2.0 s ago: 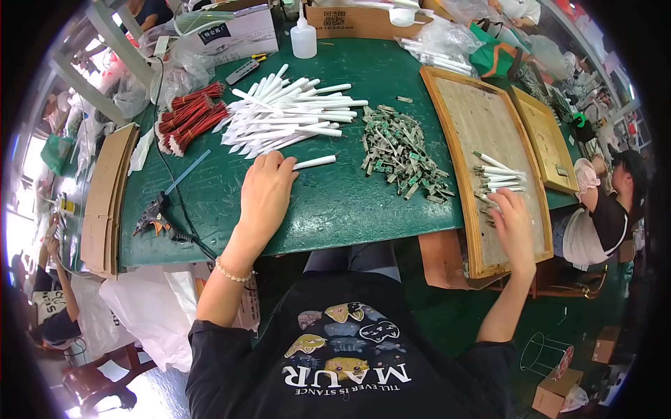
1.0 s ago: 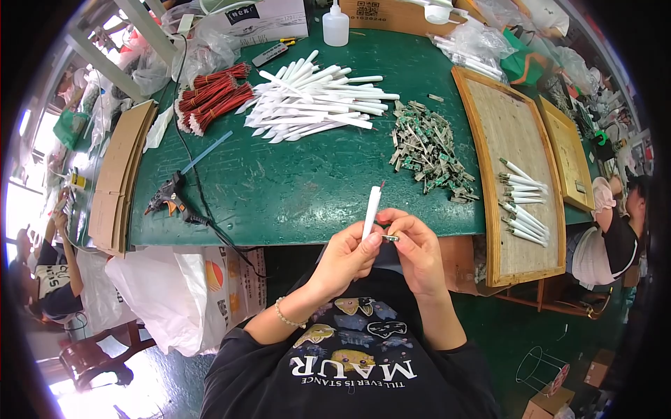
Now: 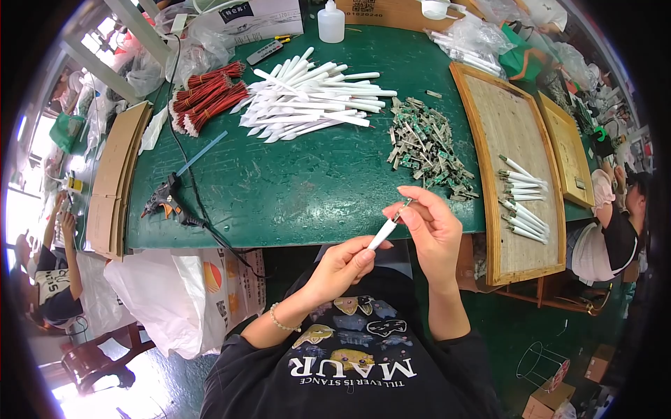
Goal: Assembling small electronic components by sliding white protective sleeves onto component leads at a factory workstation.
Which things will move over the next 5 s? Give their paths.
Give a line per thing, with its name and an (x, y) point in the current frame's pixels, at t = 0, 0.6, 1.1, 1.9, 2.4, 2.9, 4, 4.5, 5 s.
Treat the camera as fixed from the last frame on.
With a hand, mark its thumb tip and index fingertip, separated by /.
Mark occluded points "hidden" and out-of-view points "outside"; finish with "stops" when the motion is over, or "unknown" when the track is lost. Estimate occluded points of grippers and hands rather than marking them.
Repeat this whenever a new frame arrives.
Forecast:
white plastic candle-shaped tube: (375, 243) (376, 246) (374, 246) (373, 247) (374, 249) (368, 262) (359, 269) (356, 264) (357, 262)
small green circuit board: (405, 206) (405, 210) (402, 208) (404, 209) (404, 213) (417, 214) (404, 227) (385, 230) (382, 230)
left hand: (372, 250)/(386, 246) (372, 251)/(386, 251) (370, 250)/(386, 254) (371, 253)/(384, 250) (372, 253)/(386, 250) (381, 255)/(398, 240) (370, 255)/(383, 242) (363, 251)/(370, 235) (365, 252)/(370, 237)
right hand: (406, 209)/(402, 189) (406, 212)/(401, 196) (406, 208)/(399, 193) (405, 209)/(402, 195) (404, 214)/(400, 199) (420, 213)/(414, 196) (410, 224)/(401, 212) (388, 231)/(384, 217) (384, 234)/(380, 218)

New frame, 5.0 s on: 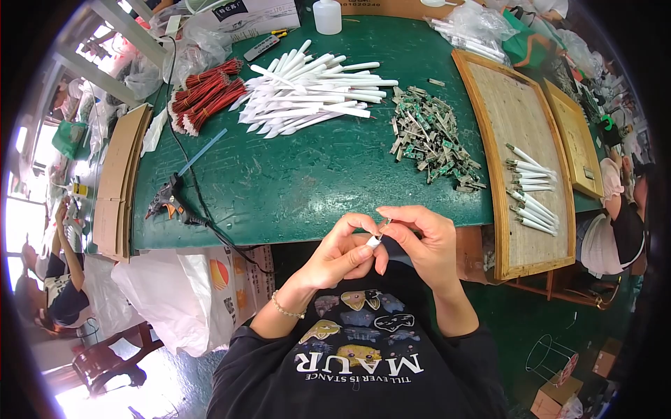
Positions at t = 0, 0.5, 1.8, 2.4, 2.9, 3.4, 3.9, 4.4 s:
white plastic candle-shaped tube: (360, 258) (355, 264) (389, 264) (530, 225) (530, 238) stops
small green circuit board: (385, 224) (380, 226) (423, 221) (513, 216) stops
white plastic candle-shaped tube: hidden hidden hidden hidden (316, 137) (348, 179) (364, 191) (361, 216)
small green circuit board: hidden hidden hidden hidden hidden (420, 179) (416, 179) (399, 206)
left hand: (368, 247)/(373, 231) (362, 244)/(373, 229) (409, 236)/(421, 204) (300, 119)/(301, 106) (321, 143)/(315, 128) (362, 180)/(356, 165) (381, 185)/(387, 184) (387, 208)/(388, 216)
right hand: (387, 228)/(383, 211) (385, 232)/(379, 210) (424, 230)/(426, 207) (522, 225)/(518, 213) (435, 184)/(438, 175) (434, 174)/(432, 167) (426, 173)/(422, 166) (403, 211)/(399, 199)

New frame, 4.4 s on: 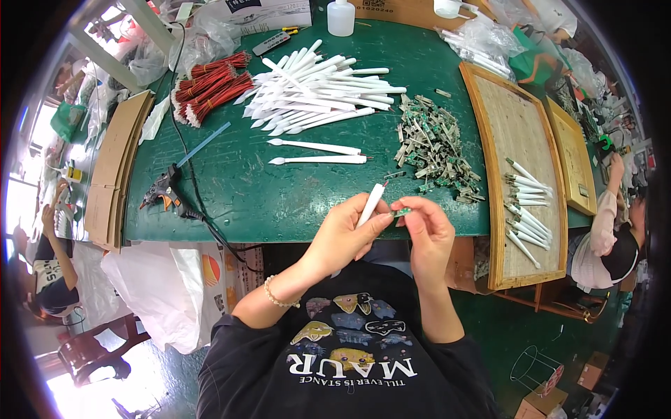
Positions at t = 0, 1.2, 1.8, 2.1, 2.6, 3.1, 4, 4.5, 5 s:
white plastic candle-shaped tube: (363, 220) (376, 251) (364, 271) (362, 268) (360, 265) (363, 272) (367, 272) stops
small green circuit board: (402, 213) (408, 216) (421, 216) (409, 219) (395, 224) (397, 226) (404, 233) (405, 235) (411, 245)
left hand: (390, 215)/(389, 222) (385, 240)/(395, 227) (388, 255)/(402, 246) (379, 248)/(391, 227) (376, 253)/(385, 230) (369, 250)/(389, 233) (383, 257)/(393, 239) (383, 259)/(392, 240) (385, 263)/(397, 243)
right hand: (405, 218)/(402, 206) (408, 217)/(408, 201) (425, 214)/(424, 196) (409, 220)/(410, 203) (393, 227)/(396, 212) (388, 232)/(397, 216) (395, 241)/(406, 224) (399, 244)/(408, 225) (403, 250)/(414, 235)

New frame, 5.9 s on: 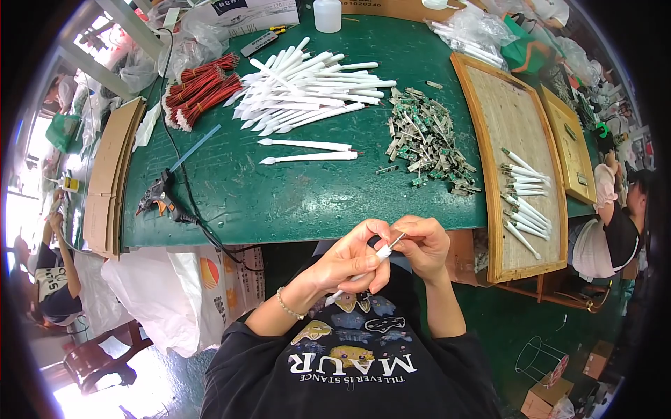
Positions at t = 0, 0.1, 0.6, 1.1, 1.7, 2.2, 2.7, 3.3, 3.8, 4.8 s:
white plastic candle-shaped tube: (362, 272) (359, 272) (371, 267) (389, 257) (399, 261) (528, 284) (527, 207) hidden hidden hidden
small green circuit board: (398, 239) (398, 234) (403, 241) (426, 226) (432, 238) (559, 232) hidden hidden hidden hidden
white plastic candle-shaped tube: (309, 157) (309, 157) (309, 157) (309, 157) (309, 157) (309, 157) (314, 156) (336, 195) (346, 207) (365, 234)
left hand: (373, 254)/(388, 236) (374, 252)/(387, 234) (388, 257)/(396, 236) (397, 251)/(398, 221) (402, 263)/(409, 271) (397, 237)/(412, 217) (310, 163)/(310, 150) (332, 207)/(330, 192) (346, 212)/(359, 205) (374, 238)/(385, 236)
right hand: (392, 249)/(401, 229) (402, 251)/(402, 224) (420, 254)/(406, 238) (427, 236)/(428, 216) (427, 263)/(438, 228) (565, 240)/(562, 218) (523, 208)/(526, 196) (396, 178)/(396, 170) (388, 179)/(389, 168) (392, 230)/(391, 222)

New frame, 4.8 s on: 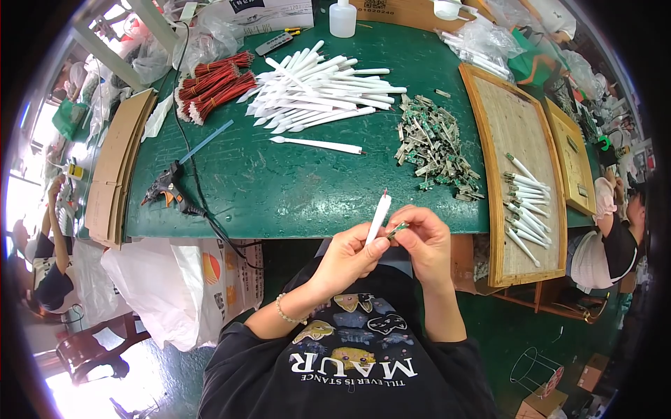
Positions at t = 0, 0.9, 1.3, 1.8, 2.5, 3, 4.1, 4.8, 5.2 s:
white plastic candle-shaped tube: (372, 234) (380, 238) (379, 242) (362, 263) (357, 270) (355, 265) (350, 269) (353, 273) (354, 276)
small green circuit board: (397, 229) (414, 199) (409, 201) (397, 213) (407, 213) (391, 218) (382, 228) (389, 243) (393, 246)
left hand: (381, 238)/(391, 237) (381, 243)/(393, 239) (382, 242)/(395, 233) (377, 240)/(394, 233) (373, 244)/(386, 235) (364, 241)/(374, 229) (357, 242)/(367, 227) (363, 251)/(374, 240) (367, 256)/(375, 242)
right hand: (399, 230)/(399, 222) (411, 203)/(414, 186) (405, 204)/(407, 188) (394, 217)/(395, 201) (410, 210)/(407, 195) (387, 224)/(391, 208) (382, 234)/(388, 215) (386, 248)/(395, 234) (389, 251)/(397, 235)

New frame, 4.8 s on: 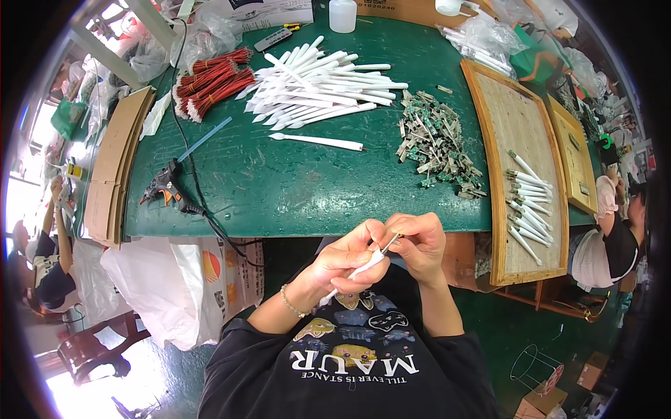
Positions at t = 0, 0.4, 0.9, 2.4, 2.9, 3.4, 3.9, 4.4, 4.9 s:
small green circuit board: (391, 242) (395, 245) (399, 242) (394, 250) (402, 245) (410, 234) stops
left hand: (364, 251)/(376, 239) (368, 256)/(377, 241) (377, 255)/(390, 246) (368, 259)/(381, 249) (378, 260)/(390, 248) (382, 244)/(395, 235) (377, 249)/(391, 236) (379, 253)/(391, 239) (387, 253)/(398, 235)
right hand: (388, 247)/(397, 233) (391, 251)/(399, 234) (391, 252)/(401, 235) (392, 252)/(398, 240) (402, 249)/(410, 236) (409, 239)/(421, 226) (407, 239)/(410, 223) (402, 243)/(406, 229) (408, 238)/(413, 224)

